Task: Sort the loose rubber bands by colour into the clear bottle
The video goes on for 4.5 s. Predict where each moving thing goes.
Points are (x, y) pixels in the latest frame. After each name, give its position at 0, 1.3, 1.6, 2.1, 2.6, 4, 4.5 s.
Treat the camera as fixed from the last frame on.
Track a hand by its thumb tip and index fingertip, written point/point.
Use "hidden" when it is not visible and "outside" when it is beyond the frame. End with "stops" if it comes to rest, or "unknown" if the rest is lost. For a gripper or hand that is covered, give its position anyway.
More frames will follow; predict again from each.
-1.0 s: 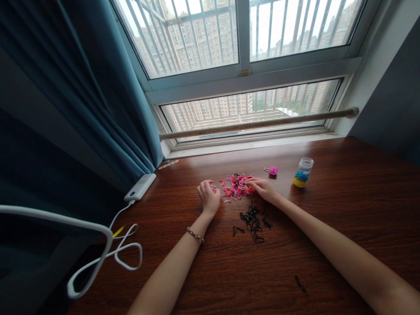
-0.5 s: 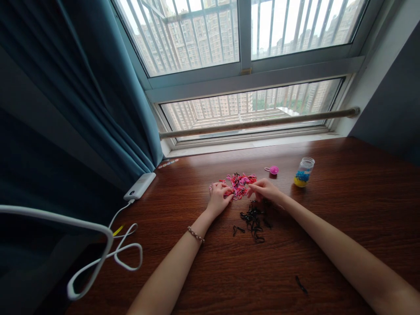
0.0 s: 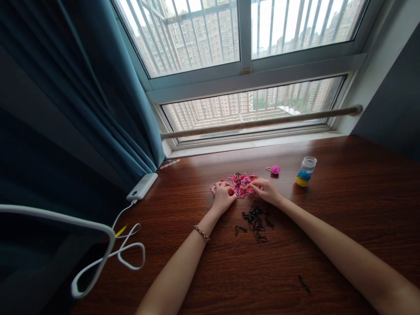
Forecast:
left hand: (236, 194)/(235, 195) (223, 185)/(226, 186) (226, 186)/(226, 185) (224, 185)/(226, 185) (222, 186)/(225, 183) (241, 197)/(244, 192) (239, 193)/(242, 187)
right hand: (250, 186)/(248, 190) (257, 183)/(251, 183) (258, 184)/(251, 184) (257, 182)/(254, 182) (257, 182)/(253, 183) (254, 188)/(253, 191) (254, 182)/(251, 186)

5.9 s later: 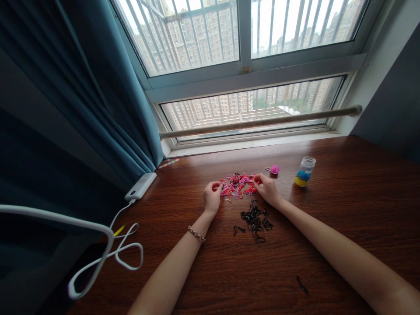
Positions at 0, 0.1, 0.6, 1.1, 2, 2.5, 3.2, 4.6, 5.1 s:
left hand: (221, 186)/(221, 184) (221, 186)/(221, 185) (221, 189)/(221, 190) (240, 198)/(242, 199) (236, 192)/(239, 184) (236, 192)/(237, 183) (237, 192)/(236, 183) (255, 219)/(249, 218) (256, 221)/(251, 217)
right hand: (255, 182)/(253, 182) (255, 181)/(254, 182) (256, 181)/(251, 181) (261, 176)/(256, 177) (243, 193)/(238, 183) (241, 194)/(238, 183) (242, 191)/(239, 182) (257, 177)/(251, 178) (247, 186)/(242, 184)

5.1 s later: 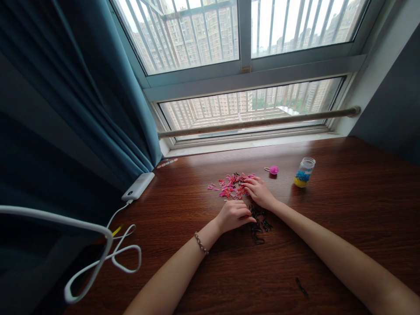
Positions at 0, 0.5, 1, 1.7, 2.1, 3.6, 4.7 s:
left hand: (256, 222)/(250, 218) (238, 194)/(239, 191) (240, 196)/(237, 186) (236, 192)/(233, 186) (239, 195)/(238, 189) (224, 185)/(221, 180) (220, 184)/(221, 182)
right hand: (246, 187)/(241, 185) (244, 190)/(242, 186) (246, 189)/(241, 186) (254, 180)/(248, 180) (256, 181)/(252, 179) (253, 205)/(254, 206) (245, 189)/(241, 188)

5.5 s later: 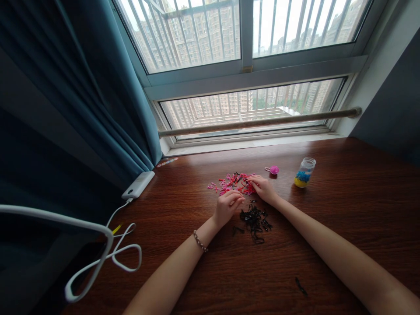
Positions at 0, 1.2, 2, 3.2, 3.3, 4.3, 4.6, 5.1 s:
left hand: (243, 200)/(244, 200) (233, 192)/(235, 189) (224, 186)/(223, 185) (220, 182)/(222, 184) (220, 182)/(222, 183) (228, 187)/(231, 184) (229, 188)/(231, 190) (230, 190)/(233, 191)
right hand: (251, 182)/(246, 182) (252, 191)/(254, 199) (253, 215)/(248, 212) (249, 201)/(249, 203) (248, 201)/(249, 203) (247, 199)/(248, 202) (247, 200)/(248, 202) (248, 193)/(249, 196)

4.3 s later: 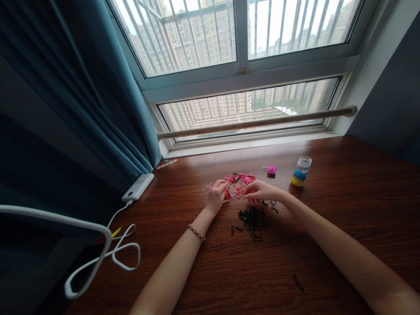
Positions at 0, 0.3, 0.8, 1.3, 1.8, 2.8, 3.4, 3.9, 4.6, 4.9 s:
left hand: (226, 187)/(230, 184) (227, 188)/(229, 190) (228, 190)/(231, 191) (224, 187)/(227, 184) (256, 224)/(251, 221) (230, 183)/(232, 178) (227, 184)/(230, 183) (224, 182)/(225, 181) (219, 179)/(220, 177) (219, 179)/(220, 178)
right hand: (245, 199)/(246, 201) (245, 199)/(245, 201) (245, 192)/(247, 195) (247, 187)/(249, 190) (256, 176)/(253, 175) (257, 179)/(253, 179) stops

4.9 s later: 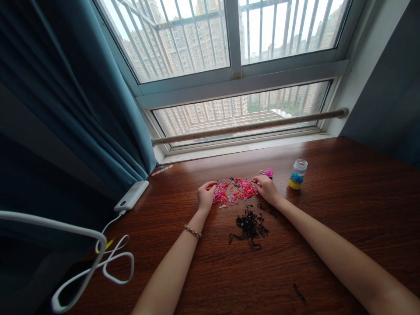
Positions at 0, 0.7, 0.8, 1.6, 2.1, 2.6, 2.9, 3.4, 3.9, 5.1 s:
left hand: (216, 185)/(216, 183) (213, 184)/(214, 182) (213, 184)/(214, 182) (248, 212)/(248, 214) (208, 186)/(210, 187) (214, 191)/(214, 192) (215, 187)/(215, 191) (242, 201)/(242, 202) (224, 183)/(225, 179) (228, 181)/(229, 181)
right hand: (255, 183)/(253, 183) (255, 183)/(253, 184) (255, 182)/(252, 183) (245, 186)/(239, 185) (240, 192)/(234, 190) (247, 183)/(245, 185) (246, 196)/(244, 198) (249, 182)/(245, 178) (249, 181)/(244, 184) (253, 182)/(253, 192)

